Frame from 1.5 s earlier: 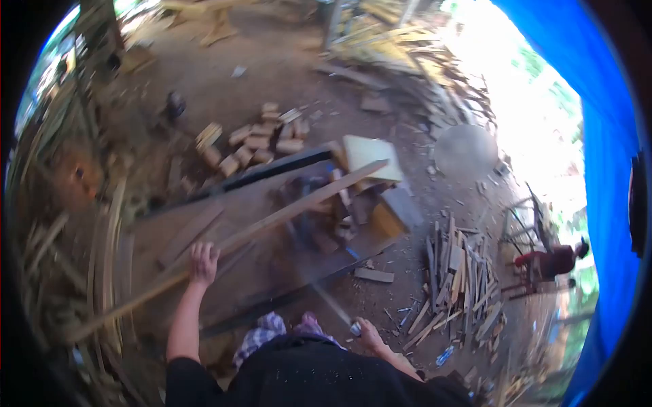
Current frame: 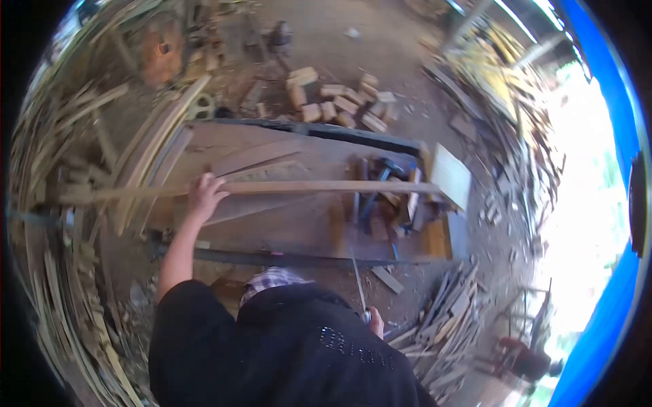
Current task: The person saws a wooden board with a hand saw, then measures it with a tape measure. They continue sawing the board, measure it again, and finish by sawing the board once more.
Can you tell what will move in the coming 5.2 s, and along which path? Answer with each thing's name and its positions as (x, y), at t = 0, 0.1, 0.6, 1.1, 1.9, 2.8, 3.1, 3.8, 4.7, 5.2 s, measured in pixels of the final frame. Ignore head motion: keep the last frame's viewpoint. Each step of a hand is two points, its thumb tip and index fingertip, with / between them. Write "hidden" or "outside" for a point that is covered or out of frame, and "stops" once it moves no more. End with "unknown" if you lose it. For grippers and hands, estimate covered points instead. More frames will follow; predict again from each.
hand saw with white and black handle: (358, 277) (355, 270) (356, 276) (364, 277) (368, 281) (303, 187) (303, 189) (302, 186) (299, 189) (296, 199)
long narrow wooden board: (255, 187) (260, 187) (273, 187) (263, 185) (274, 186) (249, 188) (203, 180) stops
left hand: (228, 195)/(224, 184) (223, 196)/(219, 184) (239, 192)/(233, 178) (282, 192)/(279, 176) (287, 193)/(284, 184) (260, 199)/(257, 186) (255, 278)/(248, 273) (307, 298)/(304, 300) (289, 297)/(289, 293) (260, 279)/(260, 271)
right hand: (362, 319)/(369, 310) (362, 319)/(369, 310) (360, 320)/(366, 310) (371, 326)/(378, 321) (365, 317)/(375, 310) (311, 247)/(318, 241) (306, 247)/(316, 239) (308, 246)/(316, 240) (299, 249)/(304, 244) (298, 246)/(305, 246)

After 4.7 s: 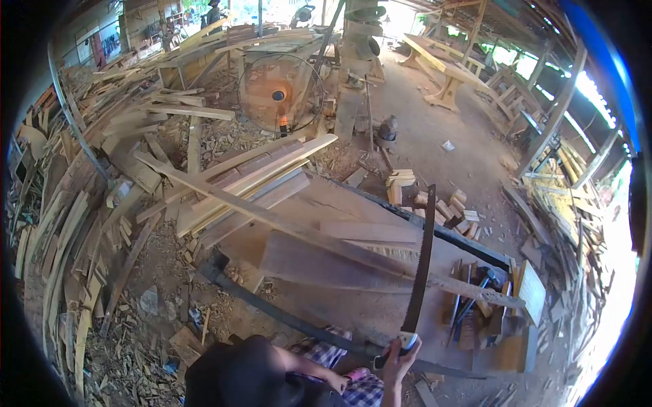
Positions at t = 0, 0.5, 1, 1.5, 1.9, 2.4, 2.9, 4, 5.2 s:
hand saw with white and black handle: (422, 277) (419, 285) (418, 284) (418, 289) (418, 289) (416, 287) (419, 285) (439, 311) (399, 307)
long narrow wooden board: (321, 240) (321, 240) (321, 240) (321, 240) (321, 240) (321, 240) (323, 237) (355, 250) (367, 252)
left hand: (341, 389)/(340, 385) (323, 361)/(324, 353) (316, 365)/(307, 341) (324, 355)/(317, 333) (323, 355)/(318, 334) (369, 336)/(375, 324) (395, 266)/(391, 257) (399, 275)/(399, 260) (403, 252)/(396, 252)
right hand: (399, 340)/(407, 336) (399, 337)/(404, 339) (397, 337)/(405, 340) (396, 340)/(405, 343) (394, 339)/(403, 343) (393, 339)/(403, 343) (394, 339)/(404, 342) (400, 361)/(404, 364) (372, 355)/(385, 353)

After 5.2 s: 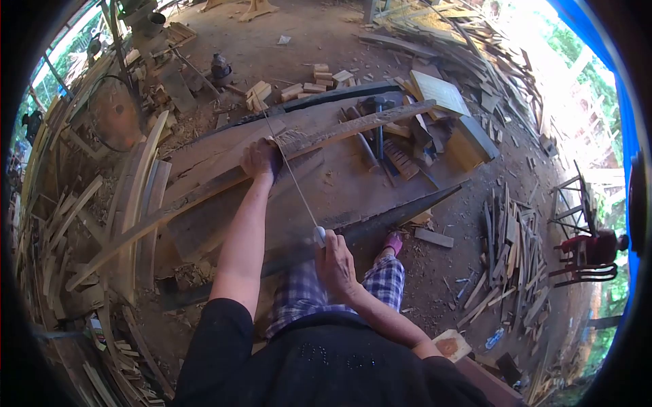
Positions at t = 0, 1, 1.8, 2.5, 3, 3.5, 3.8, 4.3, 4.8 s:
hand saw with white and black handle: (297, 186) (291, 165) (290, 170) (288, 167) (288, 167) (289, 168) (289, 167) (296, 172) (289, 168)
long narrow wooden board: (250, 169) (258, 162) (260, 159) (259, 161) (257, 162) (258, 162) (257, 162) (245, 172) (231, 179)
right hand: (318, 245)/(326, 234) (310, 225)/(318, 213) (314, 237)/(320, 228) (311, 240)/(319, 227) (311, 239)/(319, 225) stops

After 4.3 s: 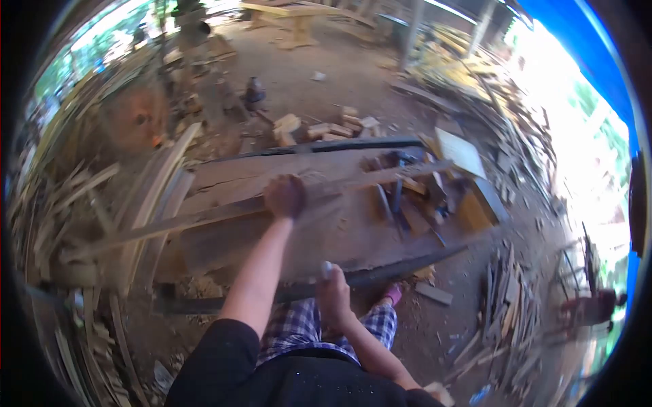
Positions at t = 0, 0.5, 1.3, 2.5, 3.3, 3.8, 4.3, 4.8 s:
hand saw with white and black handle: (316, 214) (310, 208) (316, 225) (311, 202) (324, 237) stops
long narrow wooden board: (265, 202) (249, 207) (262, 202) (266, 201) (261, 203) stops
right hand: (321, 276)/(327, 268) (320, 274)/(328, 266) (325, 288)/(334, 278) (322, 263)/(330, 261) (337, 306)/(344, 297) (339, 307)/(345, 298) (339, 305)/(345, 298) (337, 300)/(346, 293)

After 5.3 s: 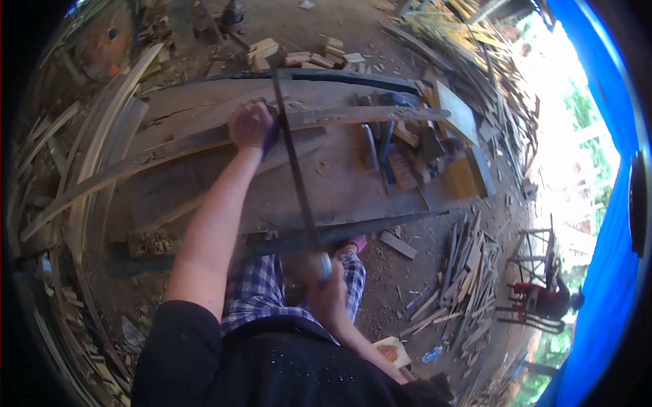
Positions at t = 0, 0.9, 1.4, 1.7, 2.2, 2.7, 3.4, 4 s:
hand saw with white and black handle: (298, 179) (299, 188) (299, 186) (289, 142) (288, 144) (292, 157) (297, 174) (290, 162)
right hand: (310, 265)/(319, 254) (311, 273)/(320, 266) (312, 272)/(320, 265) (302, 225)/(311, 223) (302, 232)/(313, 227) (306, 240)/(315, 235) (307, 255)/(316, 249) (298, 231)/(308, 226)

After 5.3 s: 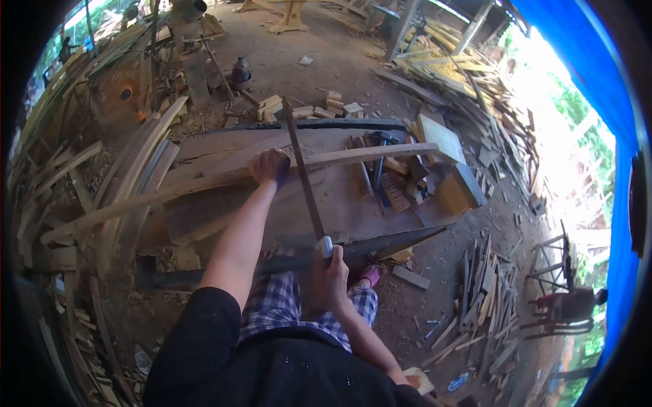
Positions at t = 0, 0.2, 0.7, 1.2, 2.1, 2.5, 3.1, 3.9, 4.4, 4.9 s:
hand saw with white and black handle: (306, 185) (301, 182) (297, 170) (299, 171) (303, 175) (307, 187) (302, 177) (332, 256) (341, 249) (328, 280)
long narrow wooden board: (242, 175) (242, 174) (246, 175) (249, 174) (257, 171) (258, 171) (255, 171) (249, 171) (259, 167) (257, 170)
left hand: (280, 155)/(278, 159) (281, 154)/(276, 158) (282, 155)/(276, 158) (280, 154)/(276, 155) (281, 154)/(277, 156) (280, 155)/(275, 157) (278, 153)/(275, 154) (277, 146)/(272, 151) (283, 169)/(275, 154) (284, 170)/(273, 155)
right hand: (319, 253)/(328, 254) (314, 248)/(323, 252) (307, 230)/(315, 230) (309, 230)/(318, 228) (311, 227)/(322, 225) (317, 243)/(327, 242) (310, 229)/(320, 228) (360, 330)/(365, 329) (357, 326)/(362, 322) (363, 339)/(363, 335)

